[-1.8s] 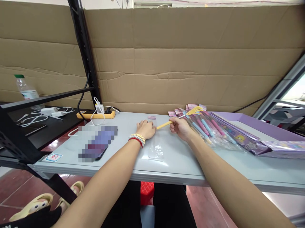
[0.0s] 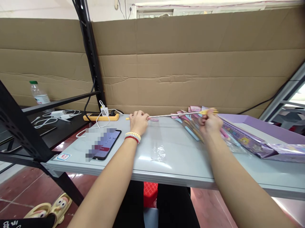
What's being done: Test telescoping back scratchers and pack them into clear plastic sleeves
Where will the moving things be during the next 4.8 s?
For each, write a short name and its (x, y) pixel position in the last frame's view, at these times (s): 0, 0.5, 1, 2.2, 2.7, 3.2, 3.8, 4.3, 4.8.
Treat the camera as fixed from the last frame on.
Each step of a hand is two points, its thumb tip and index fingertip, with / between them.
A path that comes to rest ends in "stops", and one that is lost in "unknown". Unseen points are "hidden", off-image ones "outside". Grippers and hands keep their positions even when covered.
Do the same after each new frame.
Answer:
yellow telescoping back scratcher: (172, 115) (180, 119) (177, 120) (177, 119) (176, 121) (176, 120) (172, 121) (171, 121) (160, 122)
left hand: (148, 117)/(148, 119) (130, 114)/(133, 114) (130, 115)/(134, 116) (125, 110)/(126, 106) (129, 110)/(126, 116) (140, 118)/(139, 119) (144, 122)/(143, 123) (142, 123)/(143, 123) (147, 124)/(148, 124)

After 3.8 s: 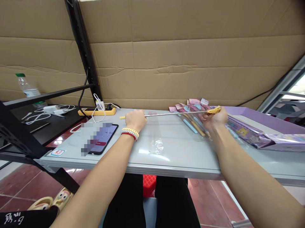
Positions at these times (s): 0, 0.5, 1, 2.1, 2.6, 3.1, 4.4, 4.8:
yellow telescoping back scratcher: (170, 114) (169, 114) (158, 116) (170, 108) (187, 110) (153, 113) (174, 117) (180, 117)
left hand: (141, 116)/(141, 117) (140, 117)/(140, 117) (144, 118)/(146, 118) (138, 109)/(138, 111) (136, 111)/(137, 112) (156, 114)/(152, 117) (174, 123)/(164, 126) (176, 121)/(164, 127)
right hand: (219, 108)/(215, 109) (218, 107)/(213, 110) (188, 105)/(184, 115) (232, 100)/(230, 107) (282, 102)/(275, 109) (162, 99)/(163, 111) (170, 105)/(180, 114) (177, 106)/(186, 112)

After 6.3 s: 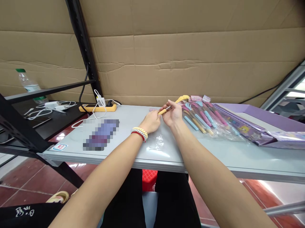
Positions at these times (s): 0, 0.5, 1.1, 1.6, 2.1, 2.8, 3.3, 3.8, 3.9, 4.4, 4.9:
yellow telescoping back scratcher: (168, 108) (163, 109) (165, 106) (170, 106) (176, 110) (178, 106) (182, 106) (184, 106) (182, 107) (180, 105) (185, 107)
left hand: (159, 115)/(162, 115) (157, 113)/(159, 113) (158, 109)/(159, 109) (162, 111)/(163, 111) (162, 115)/(157, 123) (165, 117)/(163, 119) (172, 123)/(162, 124) (174, 121)/(161, 124) (174, 122)/(160, 123) (172, 126)/(162, 116) (171, 122)/(160, 125)
right hand: (167, 101)/(169, 105) (159, 100)/(161, 108) (167, 94)/(161, 104) (174, 93)/(169, 104) (198, 94)/(190, 103) (167, 98)/(173, 110) (165, 103)/(176, 109) (170, 104)/(180, 109) (169, 104)/(178, 109) (162, 106)/(173, 110) (170, 103)/(179, 110)

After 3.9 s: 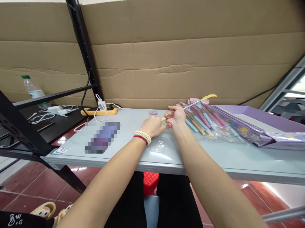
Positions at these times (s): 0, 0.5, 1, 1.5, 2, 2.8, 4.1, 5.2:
yellow telescoping back scratcher: (181, 110) (179, 107) (184, 109) (177, 104) (184, 111) (184, 108) (188, 109) (178, 110)
left hand: (173, 124)/(160, 125) (171, 128)/(162, 118) (171, 124)/(160, 128) (171, 128)/(158, 120) (171, 125)/(157, 126) (168, 130)/(158, 124) (165, 121)/(152, 123) (153, 118)/(153, 117)
right hand: (169, 106)/(177, 111) (162, 108)/(173, 113) (169, 106)/(179, 112) (165, 106)/(172, 110) (169, 106)/(178, 112) (171, 101)/(167, 115) (177, 106)/(176, 114) (179, 103)/(174, 107)

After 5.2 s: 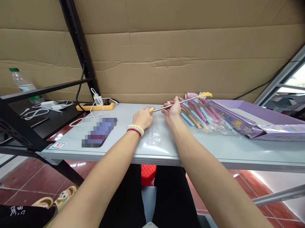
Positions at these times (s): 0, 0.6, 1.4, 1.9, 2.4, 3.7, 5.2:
yellow telescoping back scratcher: (175, 104) (167, 106) (159, 106) (157, 106) (156, 109) (162, 106) (152, 107)
left hand: (150, 113)/(150, 112) (145, 112)/(144, 112) (147, 111)/(145, 112) (149, 112)/(148, 112) (149, 113)/(148, 113) (152, 113)/(153, 111) (151, 111)/(151, 111)
right hand: (176, 98)/(171, 102) (182, 101)/(178, 102) (179, 97)/(174, 99) (174, 94)/(169, 100) (177, 97)/(176, 98) (160, 103)/(160, 105) (150, 106)/(152, 109)

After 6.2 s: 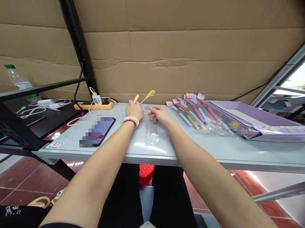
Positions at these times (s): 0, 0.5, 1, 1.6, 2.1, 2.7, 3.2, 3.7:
yellow telescoping back scratcher: (140, 104) (119, 106) (113, 107) (115, 107) (115, 107) (112, 109) stops
clear plastic sleeve with pink header: (151, 127) (151, 127) (151, 127) (151, 127) (153, 125) (154, 128) (148, 147) (140, 147)
left hand: (140, 106)/(138, 106) (123, 106)/(120, 105) (115, 107)/(112, 106) (116, 105)/(115, 104) (118, 108)/(116, 106) (145, 114)/(141, 115) (154, 124)/(150, 118) (149, 116)/(148, 108)
right hand: (150, 108)/(149, 110) (147, 109)/(147, 112) (146, 111)/(146, 113) (145, 113)/(146, 115) (151, 109)/(151, 111) (150, 122)/(154, 124) (155, 117)/(158, 114) (153, 113)/(154, 109)

